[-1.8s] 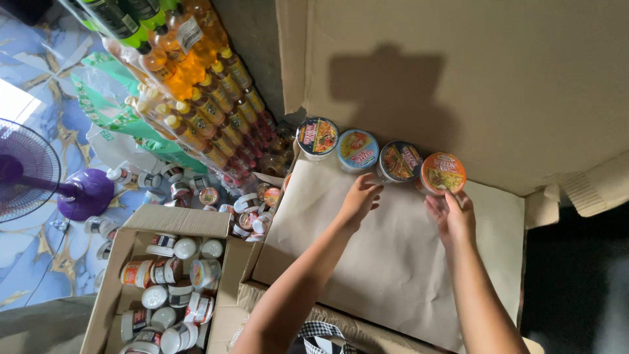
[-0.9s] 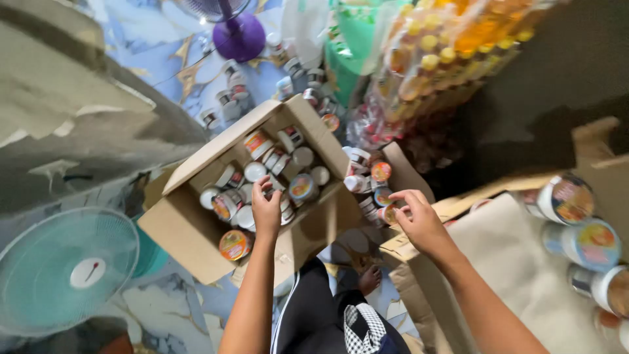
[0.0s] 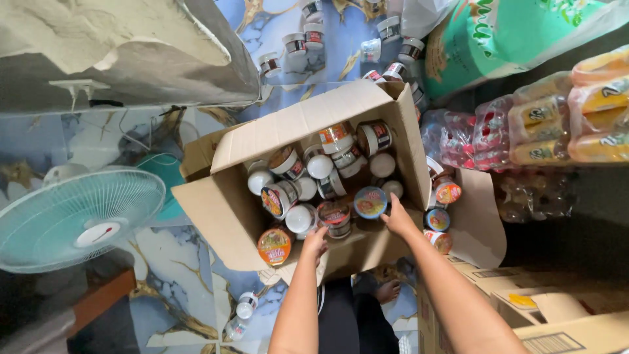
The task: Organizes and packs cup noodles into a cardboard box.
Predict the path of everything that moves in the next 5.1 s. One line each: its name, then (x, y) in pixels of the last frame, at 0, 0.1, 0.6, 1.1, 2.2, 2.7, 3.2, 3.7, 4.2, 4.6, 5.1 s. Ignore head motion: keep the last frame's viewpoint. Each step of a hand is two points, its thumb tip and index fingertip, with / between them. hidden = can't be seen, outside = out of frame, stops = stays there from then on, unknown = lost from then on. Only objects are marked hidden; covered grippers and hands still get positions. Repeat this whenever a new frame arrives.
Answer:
red-brown lid noodle cup: (334, 217) (335, 220) (351, 220) (344, 225) outside outside outside outside outside outside outside
light blue lid noodle cup: (371, 203) (371, 206) (374, 214) (367, 222) outside outside outside outside outside outside outside
left hand: (327, 224)/(326, 226) (329, 224)/(328, 225) (345, 221)/(330, 219) (338, 227)/(328, 216) outside/(517, 324) outside outside outside outside outside outside
right hand: (379, 214)/(391, 191) (378, 212)/(392, 191) (374, 218)/(384, 205) (367, 226)/(381, 201) outside outside outside outside outside outside outside

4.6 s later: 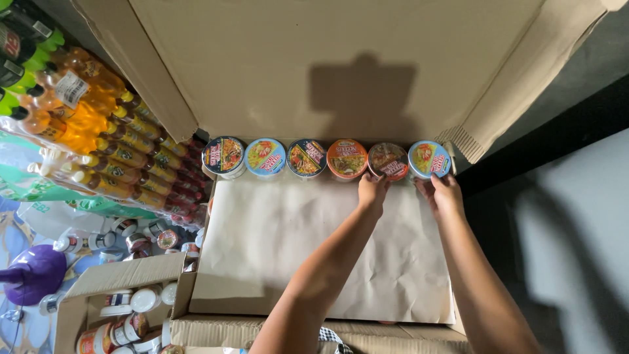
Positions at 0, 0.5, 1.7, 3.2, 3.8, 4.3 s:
left hand: (386, 174)/(382, 172) (387, 182)/(386, 181) outside outside outside outside
right hand: (433, 174)/(434, 165) (432, 184)/(432, 180) (163, 302)/(162, 302) outside outside/(188, 343) outside

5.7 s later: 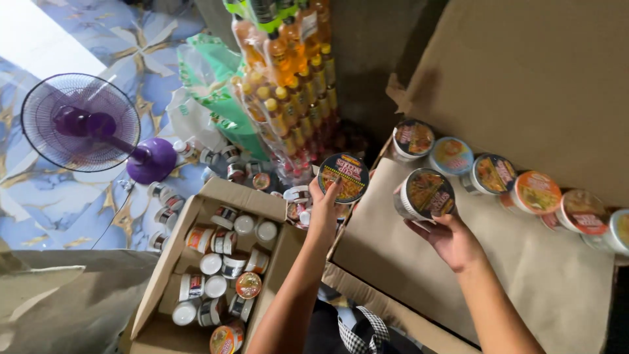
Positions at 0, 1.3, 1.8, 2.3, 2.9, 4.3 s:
dark lid noodle cup: (343, 178) (397, 173) (404, 172) (398, 172) stops
dark lid noodle cup: (426, 195) (438, 194) (441, 192) (436, 191) stops
dark lid noodle cup: (192, 286) (192, 286) (192, 286) (192, 286) (192, 286) (205, 265)
dark lid noodle cup: (224, 242) (224, 242) (224, 242) (224, 242) (224, 242) (236, 231)
left hand: (336, 184)/(323, 173) (386, 178)/(379, 166) (390, 177)/(382, 161) (333, 177)/(319, 163) (208, 278)/(190, 278) (208, 267)/(215, 271)
right hand: (439, 221)/(429, 192) (440, 203)/(445, 195) (444, 201)/(448, 194) (426, 220)/(437, 207) (289, 232)/(282, 224) (245, 230)/(229, 235)

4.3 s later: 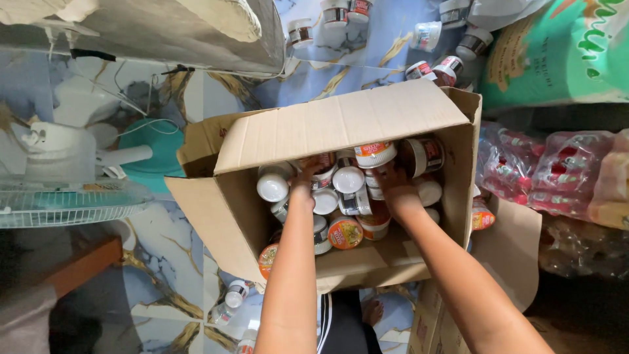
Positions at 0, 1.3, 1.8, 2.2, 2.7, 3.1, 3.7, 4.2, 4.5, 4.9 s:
dark lid noodle cup: (317, 165) (327, 193) (341, 194) (348, 201) (394, 257) outside outside outside outside outside
dark lid noodle cup: (381, 182) (363, 227) (360, 233) (366, 244) (428, 286) outside outside outside outside outside
left hand: (314, 164)/(308, 165) (323, 205)/(344, 194) (336, 203)/(335, 195) (340, 208)/(338, 197) (369, 246)/(355, 212) outside/(436, 313) outside outside outside outside
right hand: (387, 190)/(369, 171) (379, 227)/(379, 216) (370, 232)/(369, 214) (381, 243)/(376, 220) (452, 297)/(438, 265) outside outside outside outside outside

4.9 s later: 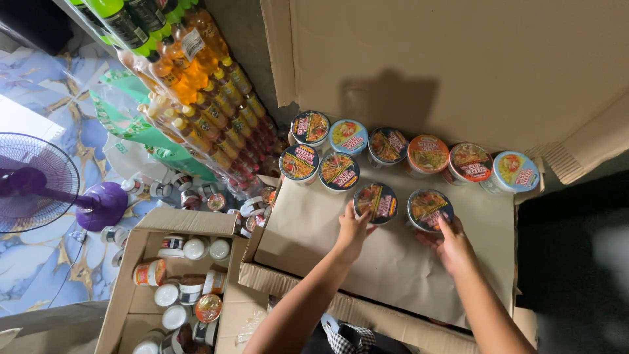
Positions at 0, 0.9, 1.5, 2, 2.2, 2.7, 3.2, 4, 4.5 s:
dark lid noodle cup: (374, 204) (378, 174) (380, 180) stops
dark lid noodle cup: (429, 211) (421, 182) (422, 185) (425, 184) (424, 192) stops
orange lid noodle cup: (214, 282) (214, 282) (214, 282) (214, 282) (214, 282) (214, 282) (214, 282) (214, 282) (234, 273)
left hand: (370, 210)/(361, 199) (367, 189)/(361, 179) (344, 185)/(318, 171) (345, 189)/(326, 172) (333, 194)/(314, 181) (205, 256)/(199, 245) (182, 326)/(177, 325) (218, 287)/(215, 298) (221, 276)/(215, 300)
right hand: (441, 216)/(439, 211) (429, 197)/(434, 187) (428, 197)/(436, 186) (431, 198)/(441, 187) (417, 207)/(420, 199) (292, 233)/(286, 224) (199, 289)/(192, 283) (247, 263)/(245, 257) (262, 265)/(264, 267)

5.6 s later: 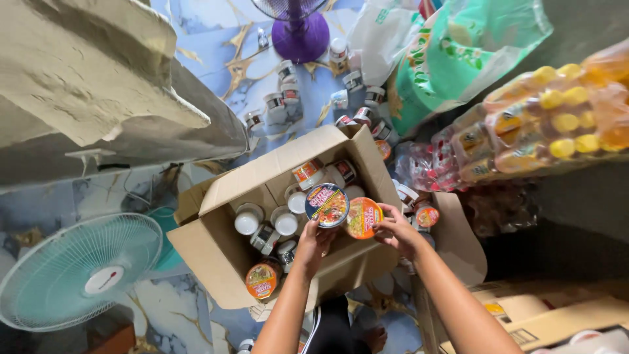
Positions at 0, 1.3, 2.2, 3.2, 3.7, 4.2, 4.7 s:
dark lid noodle cup: (326, 206) outside outside outside outside outside outside
orange lid noodle cup: (363, 218) outside outside outside outside outside outside
left hand: (314, 218)/(325, 214) outside outside outside outside outside outside
right hand: (376, 226)/(376, 207) outside outside outside outside outside outside

